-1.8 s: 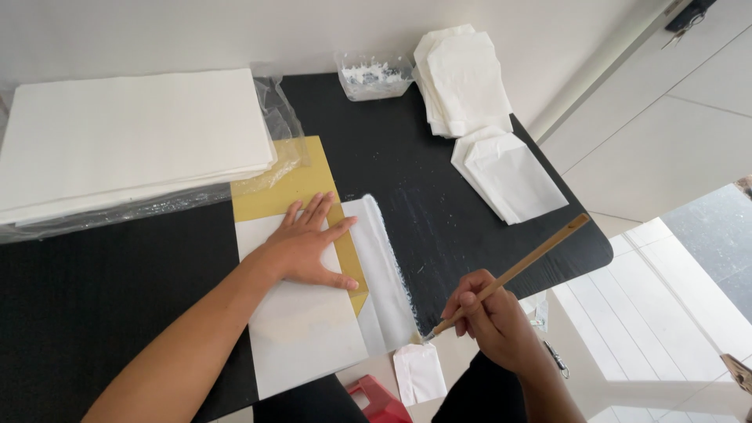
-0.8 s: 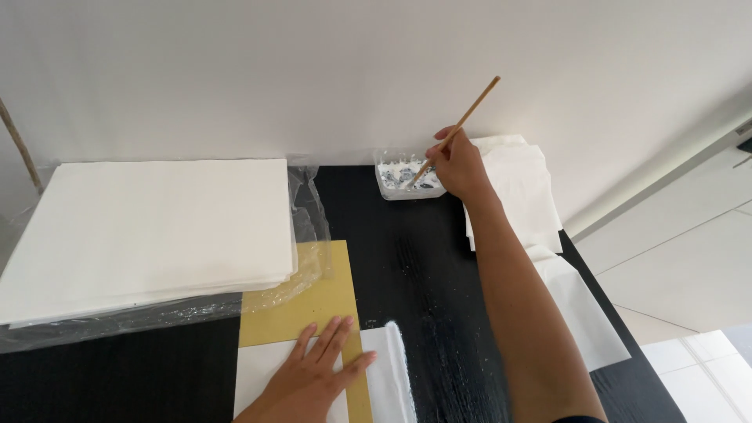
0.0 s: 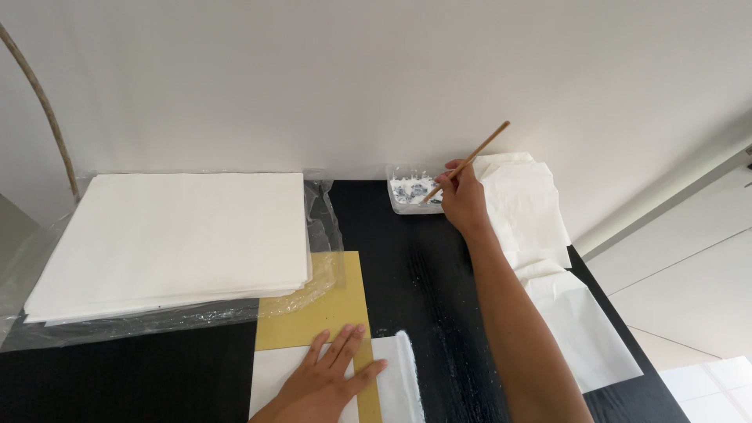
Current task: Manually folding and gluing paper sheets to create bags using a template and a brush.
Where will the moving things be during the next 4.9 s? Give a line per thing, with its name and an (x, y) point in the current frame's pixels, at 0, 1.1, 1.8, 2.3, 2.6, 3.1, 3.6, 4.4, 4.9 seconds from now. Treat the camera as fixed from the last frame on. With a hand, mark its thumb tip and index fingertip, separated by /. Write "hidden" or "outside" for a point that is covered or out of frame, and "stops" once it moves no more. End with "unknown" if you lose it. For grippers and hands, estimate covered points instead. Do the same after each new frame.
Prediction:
long wooden glue brush: (465, 163) outside outside outside outside outside outside outside outside
left hand: (354, 399)/(383, 366) outside/(380, 351) outside/(380, 350) outside/(380, 351) outside/(380, 352) outside/(383, 351) outside/(384, 349) outside/(384, 351) outside/(383, 353)
right hand: (446, 178)/(451, 167) outside outside outside outside outside outside outside outside

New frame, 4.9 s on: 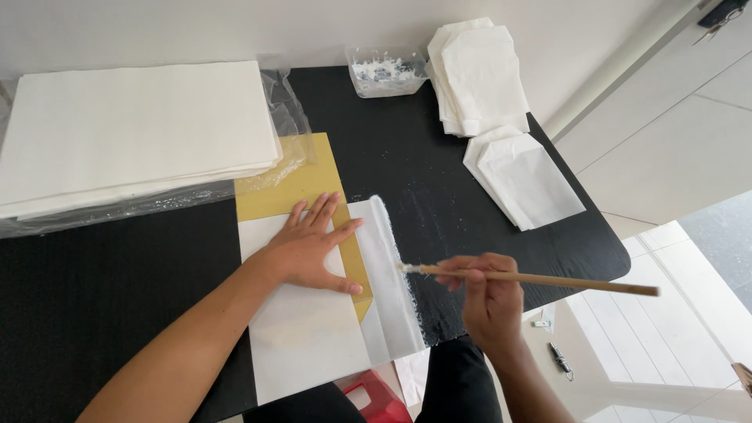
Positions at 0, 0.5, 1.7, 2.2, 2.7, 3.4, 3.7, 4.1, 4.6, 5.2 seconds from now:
long wooden glue brush: (528, 278) (517, 294) (510, 290) (488, 246) (475, 193) (449, 162) (458, 179) (451, 155) (465, 173) (475, 239)
left hand: (355, 295)/(359, 220) (357, 295)/(360, 220) (358, 294)/(360, 220) (367, 291)/(360, 222) (366, 287)/(362, 220) stops
right hand: (471, 270)/(478, 267) (473, 302)/(473, 307) (476, 302)/(468, 308) (461, 256)/(454, 263) (443, 202)/(437, 209) (419, 165)/(419, 171) (423, 173)/(422, 176) (429, 167)/(423, 178) (451, 186)/(444, 198) (465, 244)/(454, 259)

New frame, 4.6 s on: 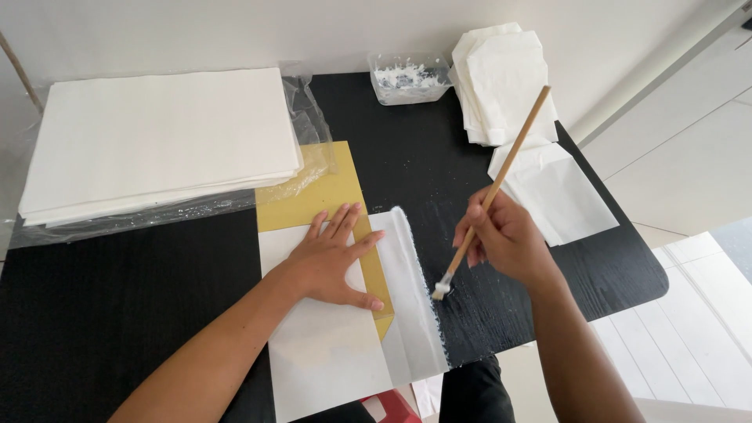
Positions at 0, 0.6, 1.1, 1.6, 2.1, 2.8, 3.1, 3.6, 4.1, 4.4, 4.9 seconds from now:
long wooden glue brush: (493, 190) (503, 261) (497, 216) (471, 161) (482, 195) (501, 265) (513, 308) (533, 283) (537, 286) (565, 169) (457, 82)
right hand: (478, 204)/(469, 216) (491, 267)/(479, 281) (474, 226)/(466, 235) (441, 172)/(438, 183) (448, 198)/(443, 207) (479, 283)/(470, 297) (495, 320)/(488, 337) (492, 288)/(485, 292) (516, 298)/(504, 312) (529, 170)/(508, 175) (444, 79)/(444, 78)

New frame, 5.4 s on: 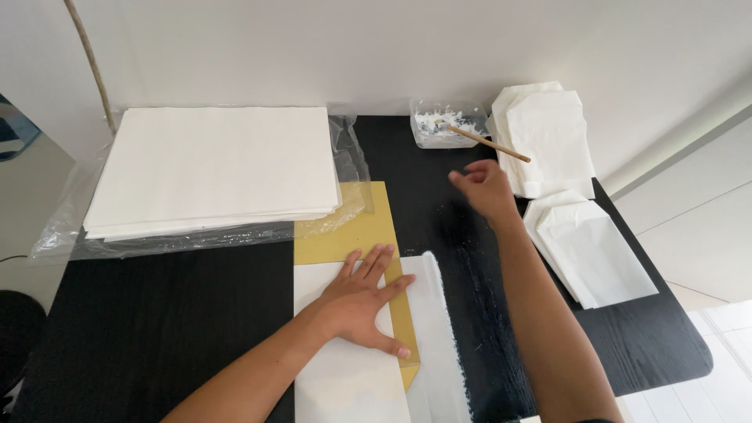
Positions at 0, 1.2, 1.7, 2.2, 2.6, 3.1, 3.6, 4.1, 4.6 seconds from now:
white paper sheet being folded into a bag: (377, 350) (378, 353) (377, 354) (378, 353) (375, 352) (377, 356) (374, 358) (364, 363) (361, 365)
left hand: (405, 354)/(413, 278) (409, 365)/(397, 263) (410, 365)/(395, 264) (410, 365)/(395, 264) (411, 364)/(395, 265) (412, 363)/(396, 262) (362, 386)/(338, 300) (362, 402)/(335, 315) (372, 421)/(363, 306)
right hand: (454, 179)/(466, 172) (416, 267)/(409, 251) (409, 260)/(427, 265) (402, 262)/(423, 260) (403, 277)/(428, 253) (428, 271)/(432, 271) (492, 302)/(430, 286) (484, 296)/(423, 281) (481, 299)/(422, 280)

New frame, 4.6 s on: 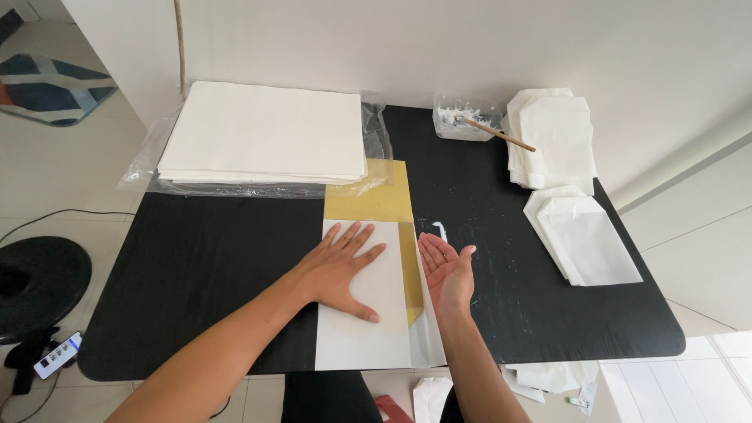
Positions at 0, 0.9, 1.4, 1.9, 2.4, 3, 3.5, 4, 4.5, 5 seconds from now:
left hand: (382, 324)/(381, 245) (382, 325)/(381, 240) (383, 325)/(381, 240) (383, 327)/(391, 241) (382, 329)/(396, 251) (390, 301)/(386, 245) (392, 416)/(405, 365) (388, 402)/(410, 376) (385, 402)/(381, 344) (326, 352)/(330, 324)
right hand: (480, 247)/(431, 234) (477, 250)/(433, 235) (474, 251)/(433, 236) (446, 246)/(423, 233) (434, 258)/(414, 237) (423, 364)/(411, 331) (409, 321)/(397, 293) (398, 266)/(394, 242) (397, 291)/(402, 252) (423, 377)/(422, 341)

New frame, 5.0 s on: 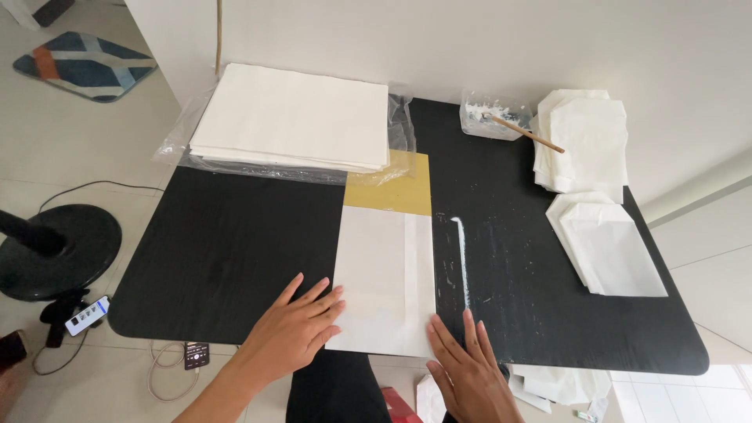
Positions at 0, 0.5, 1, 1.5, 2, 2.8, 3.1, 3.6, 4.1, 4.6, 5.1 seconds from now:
white paper sheet being folded into a bag: (383, 281) (383, 281) (383, 281) (383, 281) (382, 279) (394, 285) (397, 288) (400, 290) (396, 286) (394, 291) (391, 282)
left hand: (339, 330)/(344, 304) (333, 352)/(337, 329) (342, 307)/(343, 288) (334, 360)/(346, 285) (371, 356)/(366, 293) (369, 343)/(373, 305) (357, 337)/(378, 304) (380, 308)/(387, 282) (397, 284)/(390, 287) (407, 287)/(406, 282) (375, 296)/(372, 272)
right hand: (430, 362)/(431, 328) (439, 370)/(439, 338) (428, 321)/(429, 298) (425, 354)/(423, 285) (398, 361)/(408, 310) (437, 354)/(421, 306) (443, 346)/(426, 303) (421, 319)/(424, 289) (425, 302)/(424, 285) (418, 298)/(417, 294) (420, 295)/(420, 294)

